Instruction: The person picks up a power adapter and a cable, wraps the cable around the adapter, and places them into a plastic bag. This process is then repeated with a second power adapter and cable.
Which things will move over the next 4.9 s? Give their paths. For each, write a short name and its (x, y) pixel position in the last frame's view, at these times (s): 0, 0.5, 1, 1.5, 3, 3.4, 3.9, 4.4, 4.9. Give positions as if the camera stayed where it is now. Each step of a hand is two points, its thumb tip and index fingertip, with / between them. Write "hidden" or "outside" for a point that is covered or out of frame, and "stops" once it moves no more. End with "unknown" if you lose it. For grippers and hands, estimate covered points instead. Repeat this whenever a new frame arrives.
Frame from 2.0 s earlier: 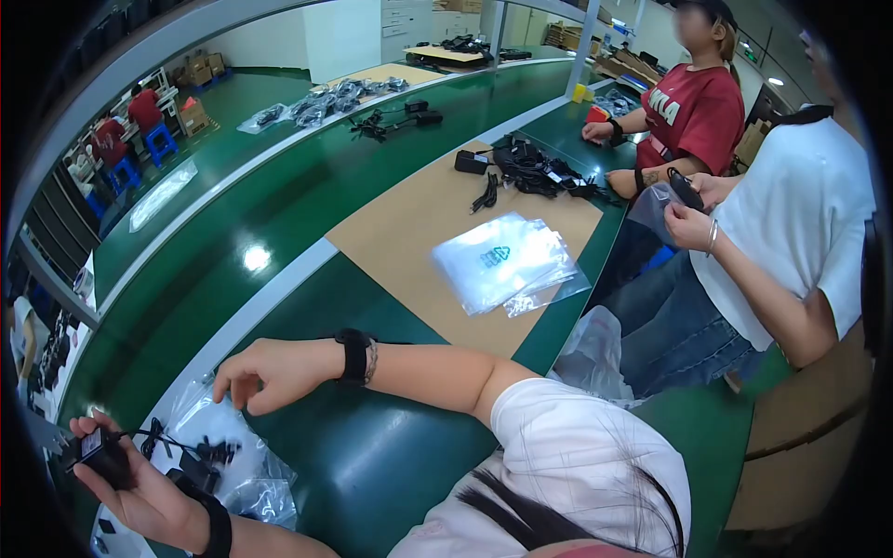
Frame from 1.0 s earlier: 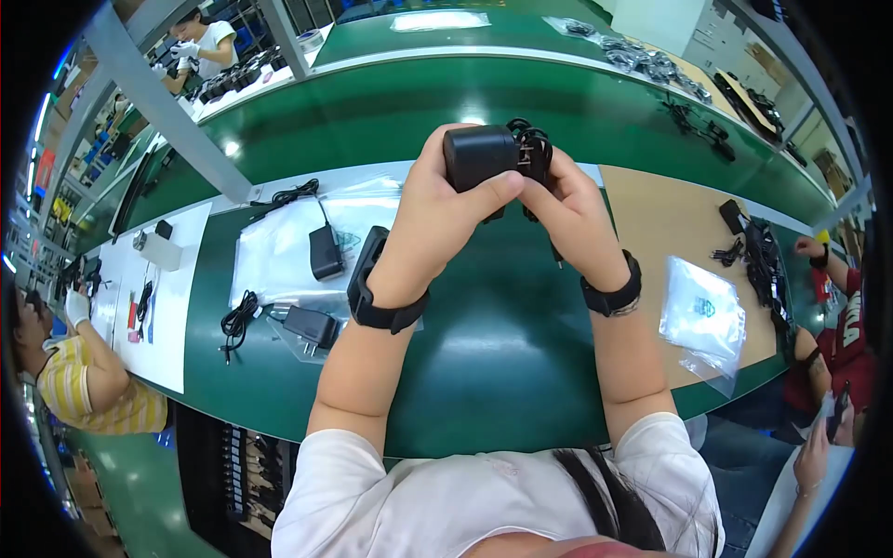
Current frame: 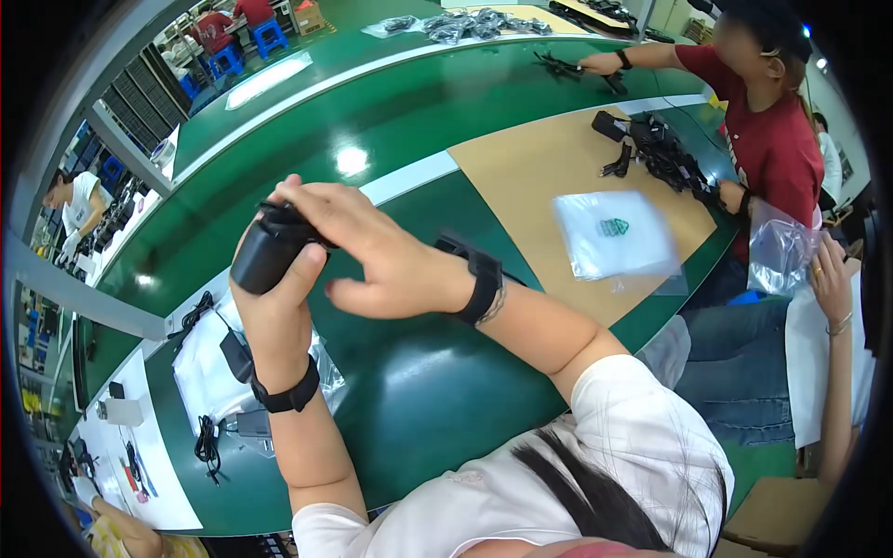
black power adapter with cable: (272, 251) (230, 326) (334, 187) (661, 116) (734, 64) (587, 70) (530, 128) (505, 128) (481, 132)
clear plastic bag: hidden hidden hidden hidden (451, 139) (490, 146) (500, 164) (491, 100) (462, 118)
left hand: (322, 248)/(296, 209) (249, 282)/(214, 261) (364, 186)/(347, 149) (641, 104)/(653, 82) (435, 123)/(425, 128) (524, 131)/(486, 116) (501, 125)/(486, 125) (521, 129)/(504, 124) (555, 165)/(539, 154)
right hand: (340, 273)/(288, 184) (281, 257)/(286, 290) (389, 157)/(359, 141) (677, 130)/(692, 95) (760, 86)/(753, 72) (630, 71)/(593, 68) (537, 142)/(557, 102) (506, 151)/(511, 136) (507, 154)/(511, 117)

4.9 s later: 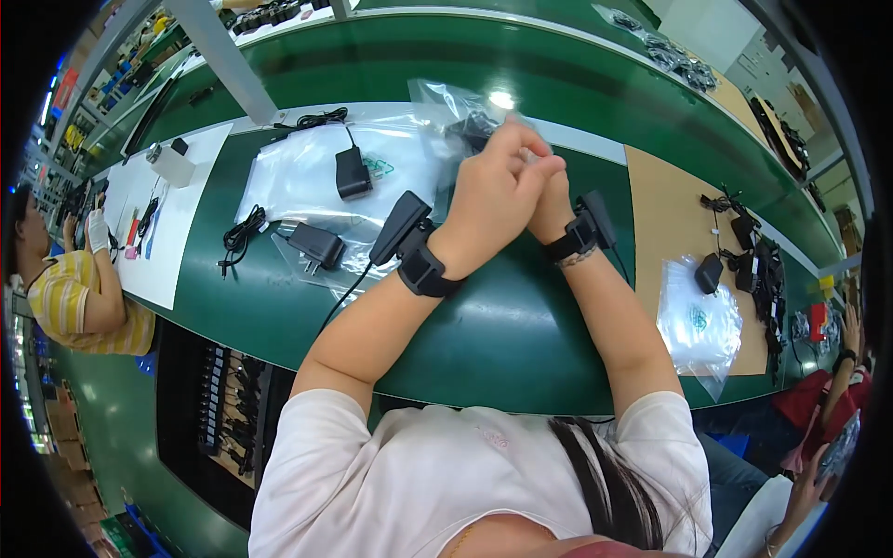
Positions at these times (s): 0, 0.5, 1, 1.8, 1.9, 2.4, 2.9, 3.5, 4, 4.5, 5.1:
black power adapter with cable: (477, 133) (535, 108) (538, 128) (444, 153) (444, 156) (418, 155) (408, 149) (463, 180) (456, 185) (478, 154) (623, 111)
clear plastic bag: (458, 119) (530, 111) (543, 136) (462, 168) (462, 170) (446, 160) (443, 143) (482, 165) (461, 175) (478, 154) (623, 111)
left hand: (551, 164)/(535, 154) (552, 199)/(539, 198) (509, 135)/(505, 165) (489, 152)/(500, 145) (491, 167)/(502, 154) (474, 159)/(472, 137) (452, 154)/(457, 140) (484, 169)/(483, 167) (463, 151)/(469, 160) (408, 139)/(428, 148) (379, 150)/(392, 159)
right hand: (503, 154)/(507, 117) (531, 129)/(559, 100) (550, 147)/(551, 126) (504, 167)/(503, 130) (504, 166)/(497, 130) (530, 152)/(525, 137) (521, 170)/(494, 145) (504, 181)/(493, 172) (498, 178)/(486, 170) (507, 138)/(490, 134) (625, 108)/(632, 90)

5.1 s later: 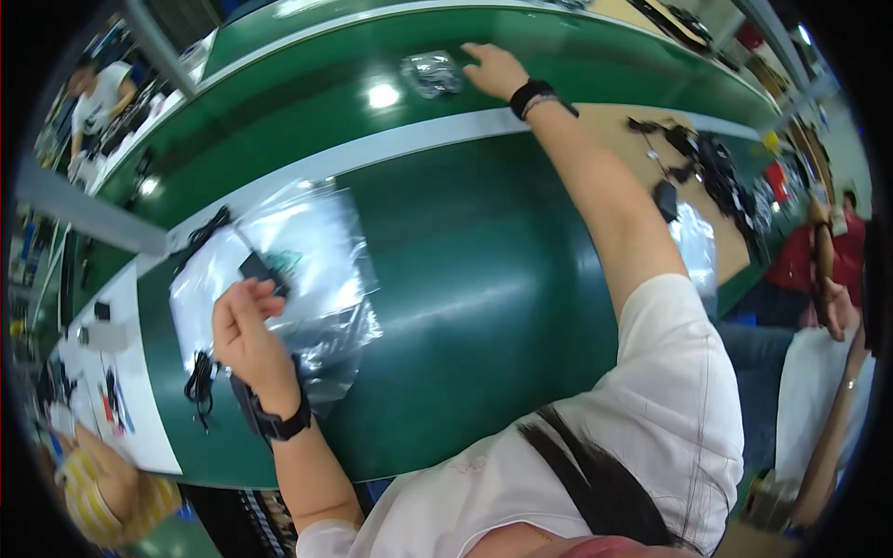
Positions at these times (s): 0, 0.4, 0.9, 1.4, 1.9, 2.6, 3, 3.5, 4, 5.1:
black power adapter with cable: (666, 199) (662, 211) (818, 146) (299, 362) (310, 296) (278, 269) (244, 253) (283, 271) (285, 321) (416, 199)
left hand: (238, 284)/(256, 280) (253, 275)/(278, 274) (455, 187)/(488, 194) (346, 216)/(331, 156) (370, 222)/(336, 171) (295, 222)/(298, 183) (288, 244)/(222, 199) (317, 246)/(284, 183) (360, 237)/(340, 185) (277, 234)/(255, 227)
right hand: (467, 65)/(466, 42) (655, 120)/(657, 117) outside (539, 71)/(545, 51) (434, 122)/(474, 124) (392, 241)/(415, 226) (391, 173)/(390, 211) (378, 190)/(346, 176) (356, 257)/(328, 166) (444, 96)/(440, 40)

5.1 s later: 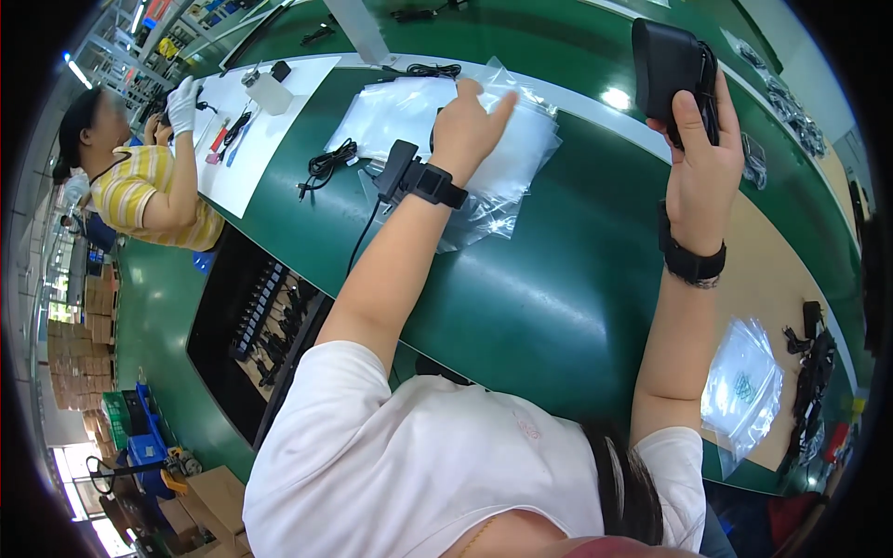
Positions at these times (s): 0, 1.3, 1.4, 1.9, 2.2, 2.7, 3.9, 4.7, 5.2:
black power adapter with cable: (673, 77) (590, 155) (574, 173) (586, 83) (562, 103) (582, 87) (476, 104) (531, 127) (539, 151)
clear plastic bag: (505, 105) (542, 170) (555, 159) (592, 72) (563, 96) (591, 98) (512, 110) (579, 99) (541, 121)
left hand: (491, 106)/(476, 90) (556, 132)/(534, 147) (562, 122)/(550, 138) (594, 158)/(582, 140) (623, 185)/(623, 152) (576, 151)/(547, 163) (504, 119)/(499, 104) (536, 135)/(503, 99) (516, 115)/(524, 137)
right hand: (687, 91)/(700, 63) (602, 168)/(614, 133) (576, 193)/(578, 151) (589, 117)/(645, 76) (569, 119)/(595, 89) (591, 94)/(612, 79) (541, 132)/(554, 101) (576, 113)/(565, 102) (576, 118)/(548, 125)

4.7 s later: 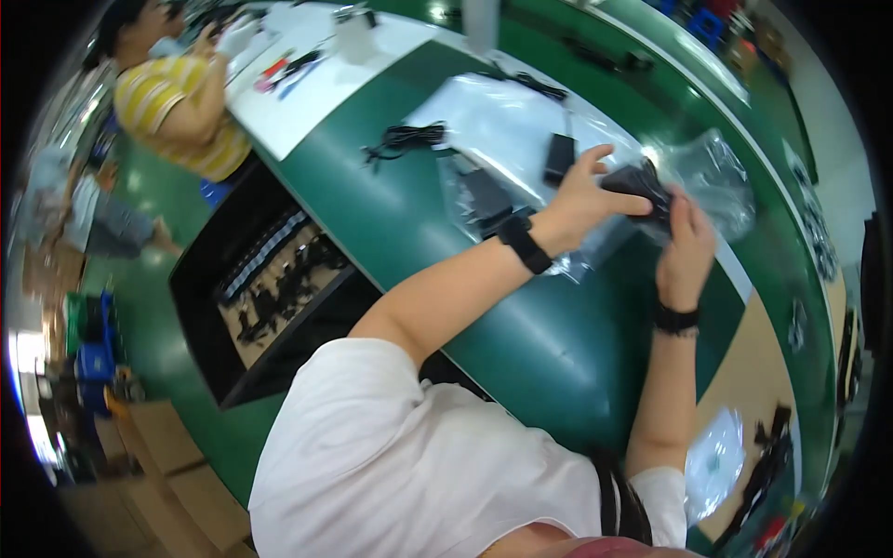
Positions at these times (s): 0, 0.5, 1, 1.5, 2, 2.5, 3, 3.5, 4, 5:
black power adapter with cable: (639, 193) (643, 220) (621, 221) (691, 165) (727, 198) (750, 223) stops
clear plastic bag: (691, 188) (655, 194) (623, 197) (689, 163) (726, 197) (750, 223) stops
black power adapter with cable: (638, 61) (638, 61) (638, 61) (638, 61) (638, 61) (638, 61) (609, 87) (599, 117) (618, 70) (695, 190)
left hand: (645, 205)/(614, 150) (636, 179)/(631, 201) (604, 170)/(599, 178) (580, 142)/(565, 126) (588, 133)/(585, 130) (571, 195)/(565, 189) (574, 153)/(596, 190) (609, 109)/(615, 98) (640, 83)/(624, 25) (711, 221)/(707, 155)
right hand: (680, 197)/(671, 181) (675, 199)/(649, 195) (654, 201)/(653, 171) (718, 161)/(708, 152) (709, 178)/(720, 170) (623, 89)/(640, 64) (714, 67)/(714, 56) (702, 310)/(684, 272) (732, 353)/(707, 269) (714, 223)/(718, 181)

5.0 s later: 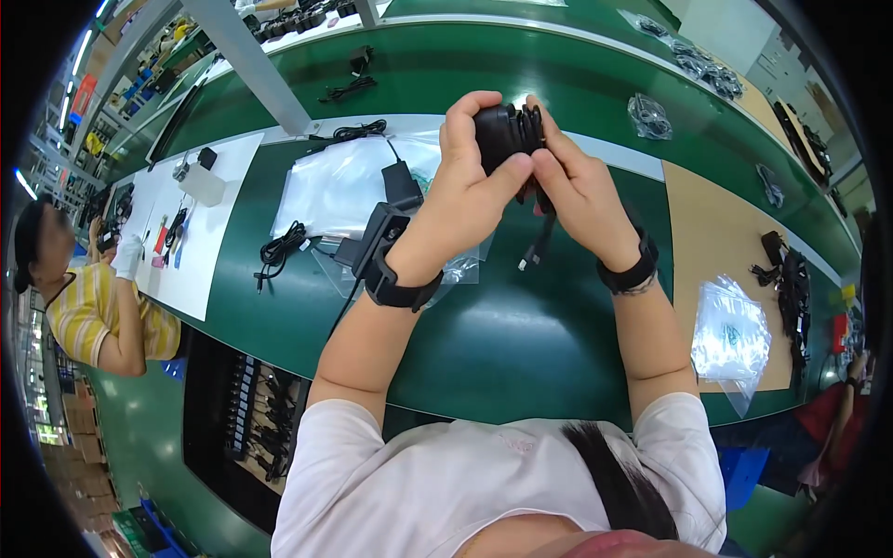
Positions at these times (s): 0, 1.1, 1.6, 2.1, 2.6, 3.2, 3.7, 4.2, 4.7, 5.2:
black power adapter with cable: (505, 137) (439, 140) (433, 139) (516, 122) (634, 113) (631, 108) (629, 105) (549, 164) (509, 212) (500, 138)
clear plastic bag: hidden hidden hidden hidden hidden (467, 180) (478, 212) (512, 215) (493, 210) (510, 125)
left hand: (530, 155)/(492, 98) (480, 145)/(432, 98) (440, 139)/(416, 114) (492, 164)/(481, 123) (434, 153)/(409, 119) (489, 199)/(481, 204) (497, 191)/(462, 202) (526, 215)/(494, 223) (490, 167)/(481, 182) (562, 190)/(546, 196)
right hand: (537, 153)/(525, 109) (523, 168)/(502, 162) (478, 183)/(480, 151) (429, 196)/(450, 145) (550, 120)/(561, 88) unknown

